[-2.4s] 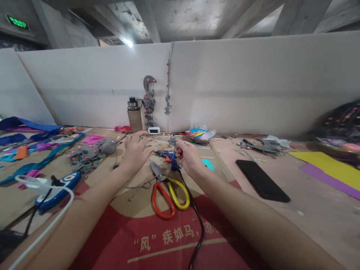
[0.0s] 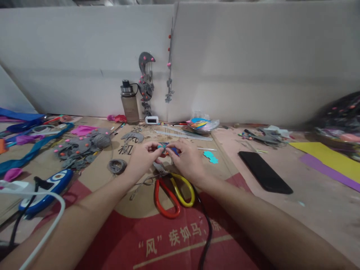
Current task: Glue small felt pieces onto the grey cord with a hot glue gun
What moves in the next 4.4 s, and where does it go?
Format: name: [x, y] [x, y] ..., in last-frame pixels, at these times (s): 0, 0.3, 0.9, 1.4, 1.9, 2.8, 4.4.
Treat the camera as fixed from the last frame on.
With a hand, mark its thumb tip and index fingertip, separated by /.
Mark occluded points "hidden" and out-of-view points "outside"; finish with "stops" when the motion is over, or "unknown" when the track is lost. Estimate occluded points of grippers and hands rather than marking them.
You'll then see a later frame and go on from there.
small turquoise felt piece: [161, 147] [140, 135] [116, 128] [110, 128] [142, 136] [146, 140] [149, 144]
grey cord: [145, 182] [135, 186] [146, 136] [93, 204] [109, 211] [111, 208] [113, 207]
blue hot glue gun: [173, 150] [173, 150] [173, 150] [173, 150] [173, 150] [173, 136] hidden
left hand: [165, 147]/[164, 149] [144, 134]/[143, 135] [116, 127]/[115, 127] [112, 127]/[112, 128] [145, 135]/[143, 137] [149, 140]/[148, 142] [152, 144]/[149, 146]
right hand: [168, 148]/[166, 149] [169, 142]/[166, 146] [175, 161]/[159, 169] outside [165, 151]/[167, 152] [179, 148]/[180, 140] unknown

